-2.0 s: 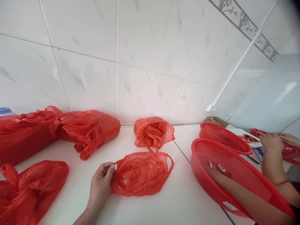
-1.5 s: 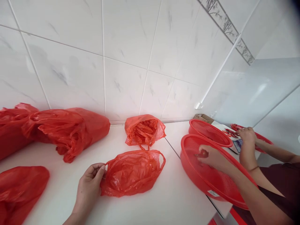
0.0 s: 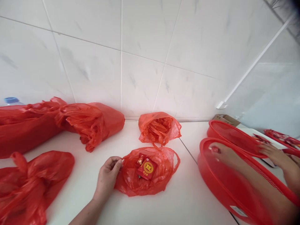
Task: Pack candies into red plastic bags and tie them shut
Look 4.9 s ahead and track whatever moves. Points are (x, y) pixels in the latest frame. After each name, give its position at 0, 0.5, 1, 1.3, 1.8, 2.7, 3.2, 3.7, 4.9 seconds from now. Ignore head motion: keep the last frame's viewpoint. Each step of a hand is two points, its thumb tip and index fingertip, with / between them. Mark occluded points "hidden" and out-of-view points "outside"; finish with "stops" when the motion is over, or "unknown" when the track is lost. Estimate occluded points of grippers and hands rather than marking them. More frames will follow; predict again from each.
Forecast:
red plastic bag: (146, 172) (143, 173) (146, 173) (147, 172) (150, 168) (151, 185) (152, 178) (150, 177) hidden
small red and white wrapped candies: (215, 150) (149, 162) (144, 167) (144, 167) hidden hidden hidden hidden hidden
left hand: (123, 159)/(121, 162) (121, 160)/(121, 163) (123, 160)/(121, 160) (122, 156)/(118, 148) (125, 144)/(130, 130) (153, 172)/(152, 159) (138, 155)/(142, 157) (140, 157)/(141, 161) unknown
right hand: (224, 137)/(220, 140) (159, 160)/(152, 149) (176, 162)/(183, 153) (177, 157)/(178, 160) (191, 134)/(190, 135) (145, 150)/(152, 161) (156, 153)/(146, 158) (154, 148)/(147, 142) unknown

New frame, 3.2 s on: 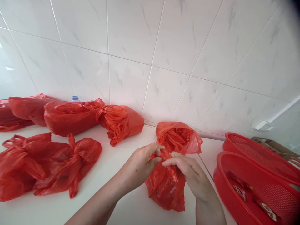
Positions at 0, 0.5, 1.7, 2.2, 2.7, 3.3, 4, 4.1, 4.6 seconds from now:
red plastic bag: (166, 184) (164, 182) hidden (160, 185) (160, 187) (165, 189) (112, 149) (95, 138) (82, 144)
right hand: (173, 160)/(163, 163) (172, 155)/(165, 148) unknown

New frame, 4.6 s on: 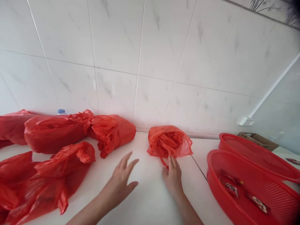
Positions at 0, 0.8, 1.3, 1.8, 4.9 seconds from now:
red plastic bag: hidden (161, 168) (171, 172) (162, 181) (154, 201)
left hand: (132, 178)/(138, 162) (148, 162)/(155, 152) (157, 153)/(157, 140) (151, 148)/(152, 139) unknown
right hand: (166, 166)/(168, 154) (159, 178)/(158, 171) (177, 174)/(170, 179) (174, 207)/(169, 206) (165, 182)/(164, 184)

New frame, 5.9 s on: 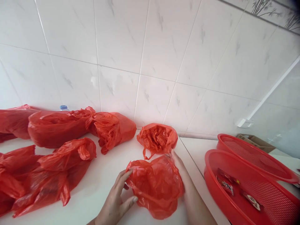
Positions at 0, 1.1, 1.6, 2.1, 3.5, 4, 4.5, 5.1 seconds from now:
red plastic bag: (156, 186) (162, 199) (159, 192) (161, 192) (160, 192) (160, 192) (160, 193) (156, 193)
handful of red candy packets: (226, 182) hidden hidden hidden (155, 187) stops
red and white wrapped candy: (253, 201) (253, 201) hidden hidden hidden hidden (231, 189) (152, 178)
left hand: (135, 194)/(132, 171) (132, 186)/(129, 167) (132, 183)/(130, 163) (133, 184)/(131, 164) (133, 186)/(132, 166) (134, 186)/(132, 166) (133, 187)/(131, 166) (132, 188)/(131, 167)

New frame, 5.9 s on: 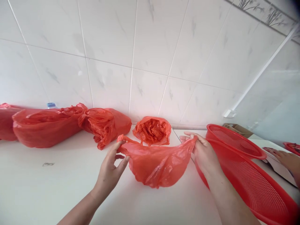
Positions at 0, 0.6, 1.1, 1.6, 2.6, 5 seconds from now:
red plastic bag: (157, 162) (150, 170) (155, 171) (155, 170) (151, 175) (149, 180)
left hand: (127, 155)/(125, 141) (141, 156)/(144, 150) (147, 164)/(155, 160) (145, 159)/(148, 162) (141, 160)/(144, 162) (146, 198)/(141, 162)
right hand: (190, 135)/(185, 134) (150, 164)/(148, 144) (149, 157)/(148, 157) (155, 161)/(147, 157) (152, 156)/(145, 151) (159, 178)/(160, 163)

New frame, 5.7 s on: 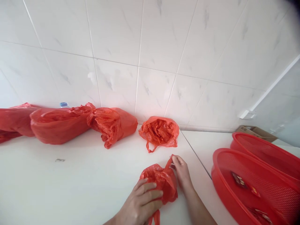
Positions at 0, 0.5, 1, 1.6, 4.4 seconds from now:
red plastic bag: (159, 183) (124, 186) (37, 165) (45, 161) (45, 161)
red plastic bag: hidden hidden hidden (155, 143) (176, 188)
left hand: (158, 212)/(164, 201) (110, 174)/(117, 173) (39, 161)/(7, 153) (149, 150)/(155, 144) (144, 219)/(148, 214)
right hand: (174, 157)/(172, 160) (176, 158)/(171, 159) (168, 159)/(166, 159) (157, 150)/(153, 147) unknown

